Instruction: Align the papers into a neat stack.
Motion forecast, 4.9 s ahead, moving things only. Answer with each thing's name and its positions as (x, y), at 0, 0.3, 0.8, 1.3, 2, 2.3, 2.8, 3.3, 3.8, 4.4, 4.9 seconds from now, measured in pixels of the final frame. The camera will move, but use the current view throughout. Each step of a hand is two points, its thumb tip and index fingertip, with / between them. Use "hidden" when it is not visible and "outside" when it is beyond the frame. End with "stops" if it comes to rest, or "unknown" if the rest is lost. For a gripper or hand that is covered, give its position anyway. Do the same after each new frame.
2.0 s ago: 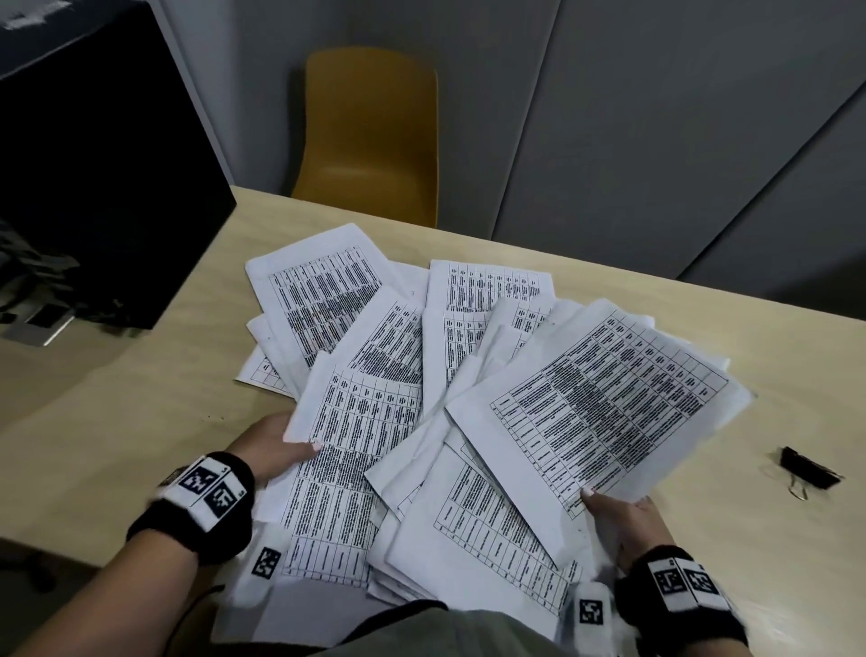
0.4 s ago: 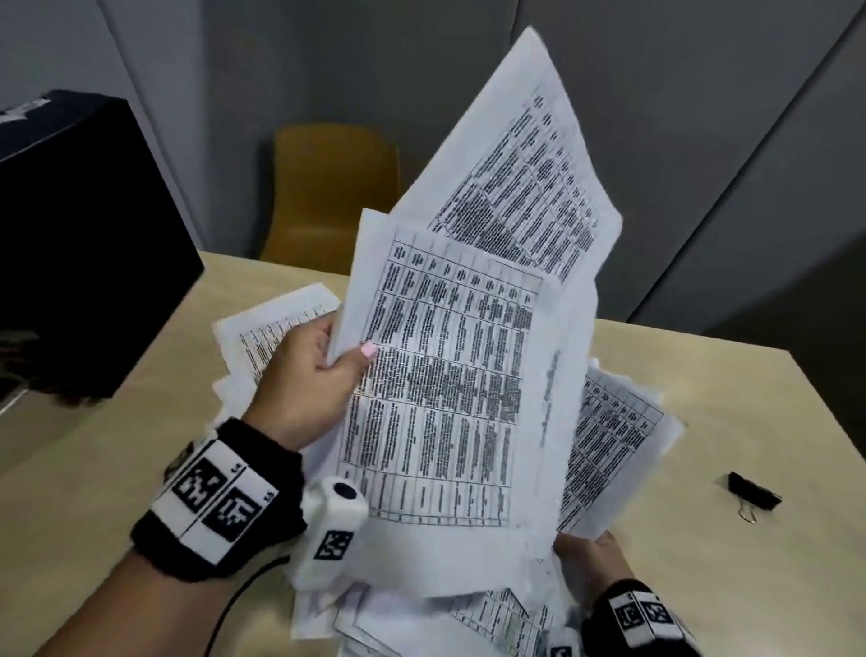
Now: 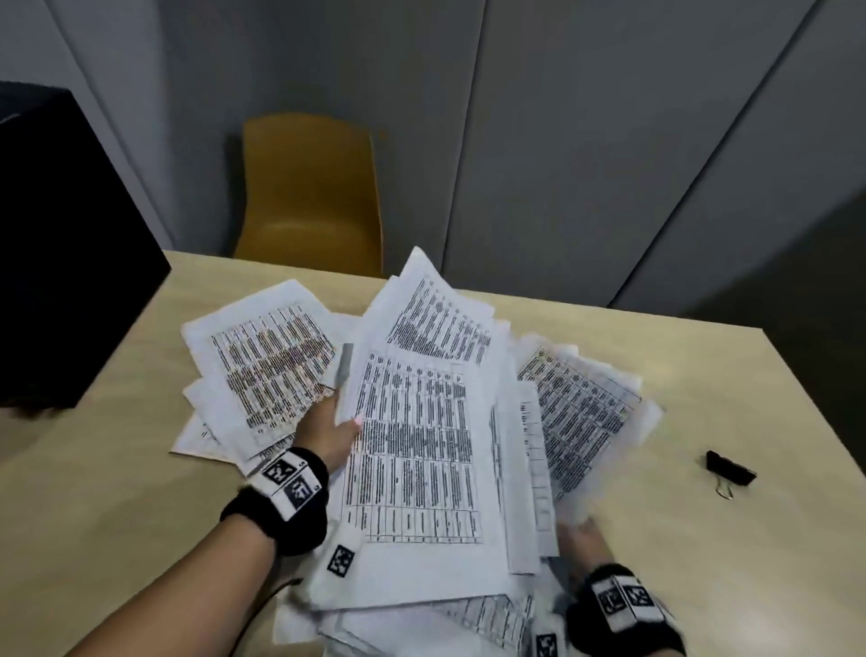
stack of printed papers: (453, 454) (452, 465) (458, 463) (472, 460) (471, 460) (467, 460) (472, 461) (473, 470) (510, 444) (498, 455) (495, 462)
left hand: (361, 419)/(355, 404) (361, 448)/(347, 417) (390, 424)/(371, 422) (376, 456)/(328, 404) (251, 458)/(258, 433) (226, 404)/(237, 415) (373, 476)/(360, 474) (428, 550)/(400, 525) (356, 407)/(348, 369) (298, 446)/(266, 405) (317, 423)/(273, 387)
right hand: (542, 506)/(527, 514) (537, 498)/(525, 515) (535, 530)/(536, 516) (548, 527)/(542, 522) (541, 525)/(541, 527) (536, 526)/(541, 531) (532, 527)/(541, 526) (522, 511)/(536, 507) (568, 502)/(565, 531) (562, 515)/(557, 523) (561, 509)/(566, 509)

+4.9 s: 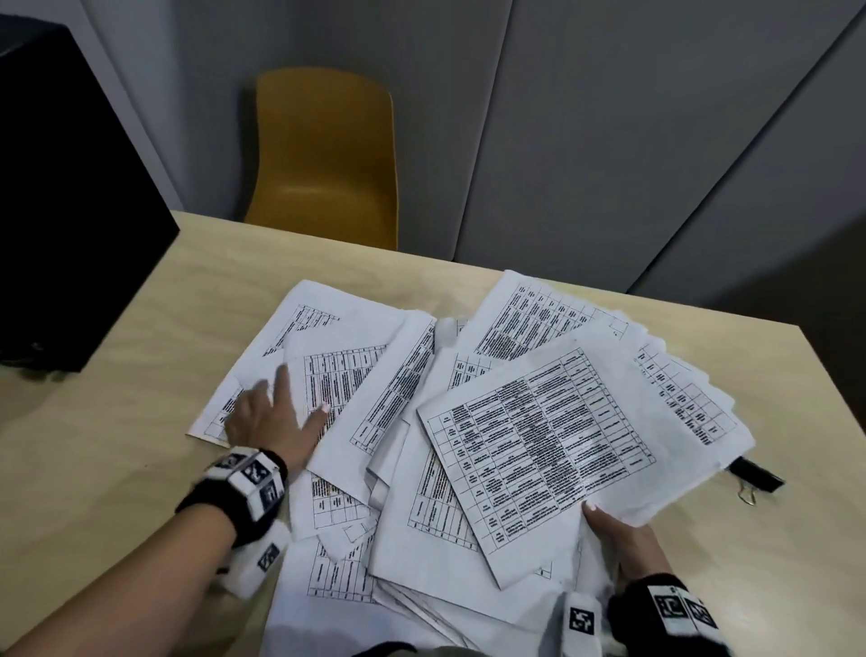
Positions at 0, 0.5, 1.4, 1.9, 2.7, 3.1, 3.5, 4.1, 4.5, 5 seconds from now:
stack of printed papers: (507, 454) (503, 451) (503, 458) (506, 460) (497, 450) (503, 433) (504, 397) (501, 458) (544, 444) (528, 456)
left hand: (325, 403)/(281, 362) (307, 393)/(269, 404) (293, 420)/(277, 402) (370, 472)/(353, 450) (254, 388)/(245, 382) (250, 264)/(234, 262) (386, 326)/(377, 320) (431, 445)/(415, 430) (348, 443)/(303, 376) (363, 487)/(365, 488)
right hand: (574, 506)/(577, 505) (580, 508)/(578, 504) (575, 507)/(576, 498) (577, 507)/(577, 495) (576, 506)/(576, 497) (577, 504)/(577, 494) (592, 513)/(583, 502) (553, 504)/(583, 512) (580, 502)/(587, 508) (560, 505)/(577, 510)

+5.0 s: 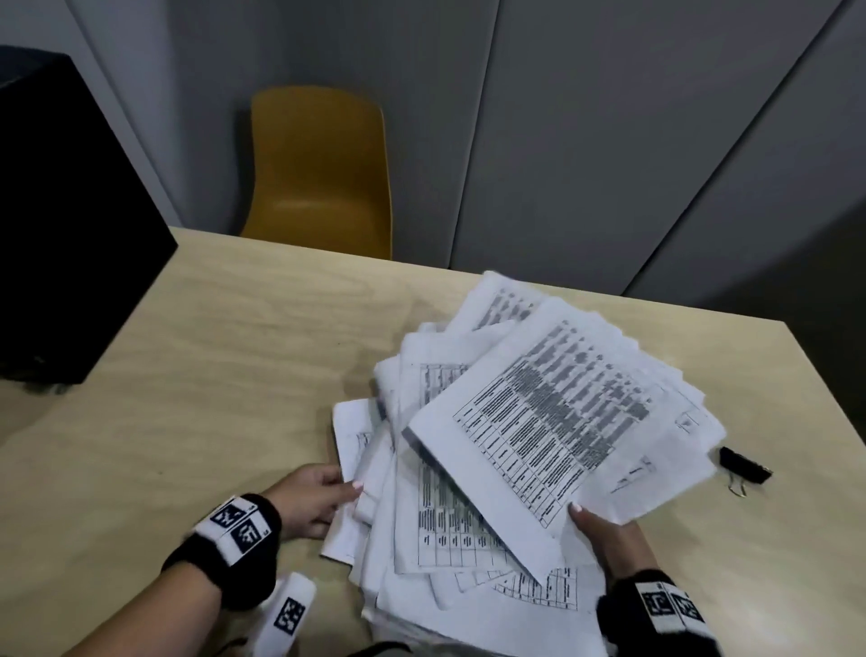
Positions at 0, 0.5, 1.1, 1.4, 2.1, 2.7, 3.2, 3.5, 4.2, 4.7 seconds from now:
stack of printed papers: (521, 454) (440, 458) (452, 446) (447, 455) (449, 456) (485, 265) (460, 272) (447, 318) (455, 328) (444, 333)
left hand: (360, 489)/(363, 490) (370, 494)/(365, 469) (364, 498)/(362, 486) (376, 479)/(371, 462) (361, 478)/(361, 459) (359, 355)/(351, 333) (350, 373)/(333, 347) (360, 406)/(334, 384) (353, 382)/(345, 362) (353, 387)/(347, 400)
right hand: (553, 501)/(572, 507) (527, 503)/(532, 490) (498, 514)/(506, 504) (505, 513)/(524, 497) (515, 463)/(505, 474) (538, 377)/(548, 356) (534, 396)/(550, 373) (513, 433)/(529, 411) (526, 426)/(544, 399) (527, 425)/(550, 387)

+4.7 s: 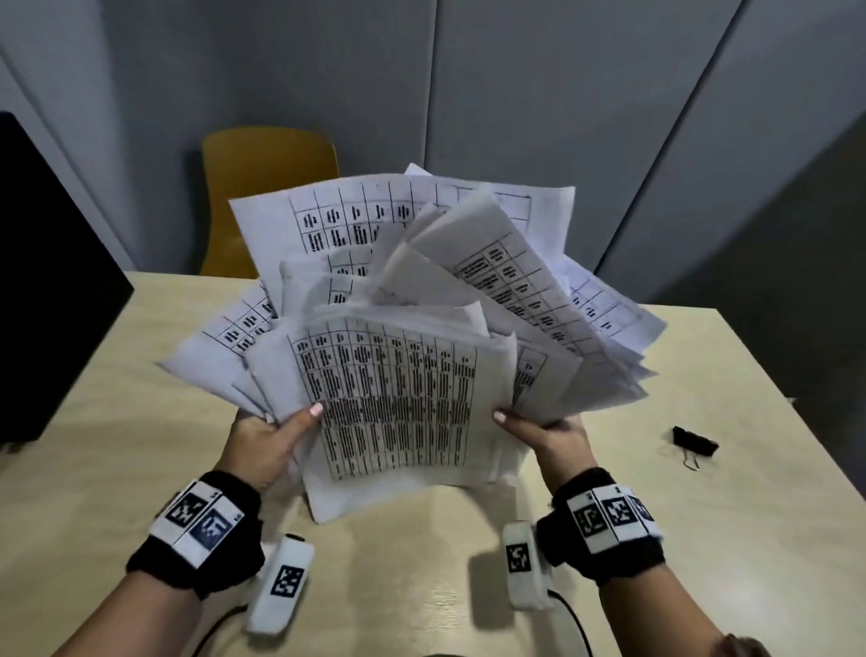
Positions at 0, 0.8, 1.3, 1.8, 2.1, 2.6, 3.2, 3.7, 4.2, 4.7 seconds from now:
stack of printed papers: (406, 345) (412, 351) (413, 359) (404, 352) (400, 353) (400, 373) (400, 355) (410, 371) (409, 374) (398, 378)
left hand: (323, 406)/(318, 419) (331, 411)/(321, 387) (348, 435)/(329, 381) (332, 402)/(323, 404) (331, 408)/(328, 395) (337, 413)/(312, 445) (346, 400)/(331, 401) (345, 423)/(327, 367) (349, 429)/(344, 376) (324, 389)/(324, 377)
right hand: (492, 423)/(509, 386) (506, 417)/(515, 378) (503, 435)/(511, 388) (499, 433)/(523, 390) (523, 458)/(505, 445) (491, 428)/(520, 363) (501, 403)/(518, 362) (506, 421)/(521, 382) (485, 423)/(508, 368) (527, 431)/(537, 393)

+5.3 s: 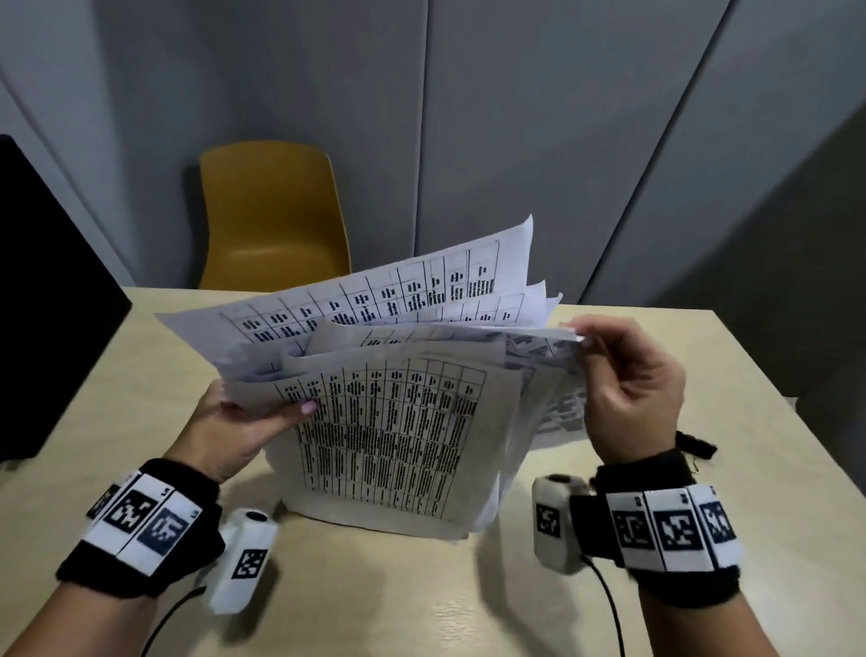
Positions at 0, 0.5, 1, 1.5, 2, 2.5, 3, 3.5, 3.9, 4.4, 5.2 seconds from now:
stack of printed papers: (392, 393) (380, 397) (399, 401) (398, 357) (402, 372) (399, 373) (405, 373) (400, 376) (370, 367) (392, 365) (384, 363)
left hand: (327, 411)/(321, 372) (331, 406)/(335, 357) (324, 400)/(318, 366) (341, 383)/(317, 345) (344, 405)/(314, 354) (335, 403)/(333, 382) (345, 415)/(331, 382) (342, 407)/(329, 370) (346, 401)/(337, 373) (338, 378)/(328, 373) (335, 380)/(285, 326)
right hand: (586, 347)/(566, 331) (439, 347)/(449, 283) (477, 416)/(492, 382) (475, 391)/(496, 354) (472, 406)/(504, 362) (462, 423)/(473, 400) (491, 386)/(580, 304) (480, 381)/(518, 310) (376, 402)/(363, 350) (461, 383)/(475, 362) (445, 338)/(506, 229)

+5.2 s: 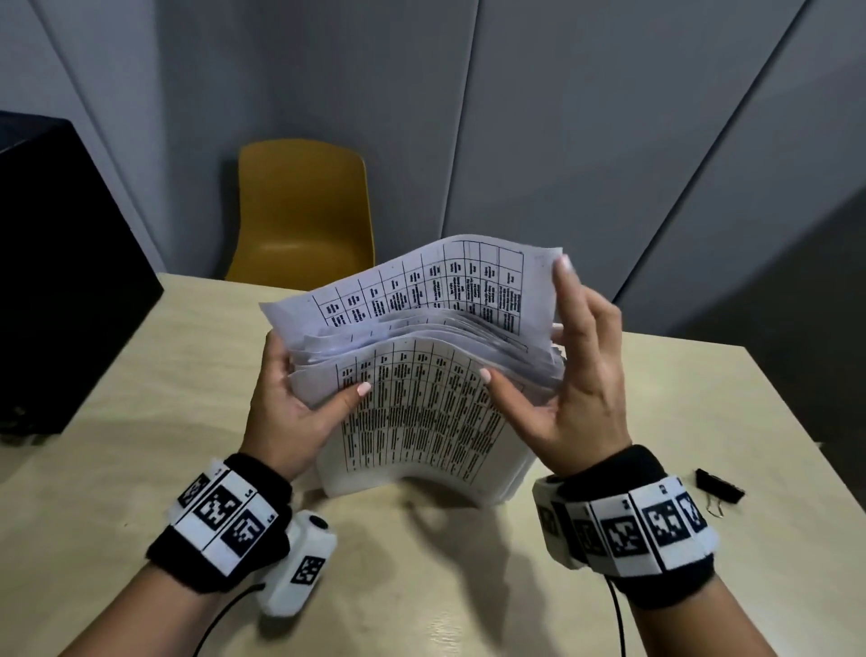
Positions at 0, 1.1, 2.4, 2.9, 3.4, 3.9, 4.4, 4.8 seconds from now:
stack of printed papers: (419, 379) (426, 404) (425, 409) (432, 409) (429, 413) (432, 408) (433, 404) (428, 411)
left hand: (365, 390)/(321, 332) (360, 383)/(267, 286) (375, 399)/(360, 381) (370, 385)/(329, 320) (336, 370)/(353, 324) (372, 399)/(378, 395) (387, 398)/(350, 338) (354, 373)/(348, 318)
right hand: (486, 360)/(561, 255) (504, 434)/(593, 309) (485, 423)/(494, 399) (508, 401)/(584, 337) (510, 385)/(533, 334) (485, 423)/(493, 415) (485, 416)/(525, 370) (500, 395)/(531, 341)

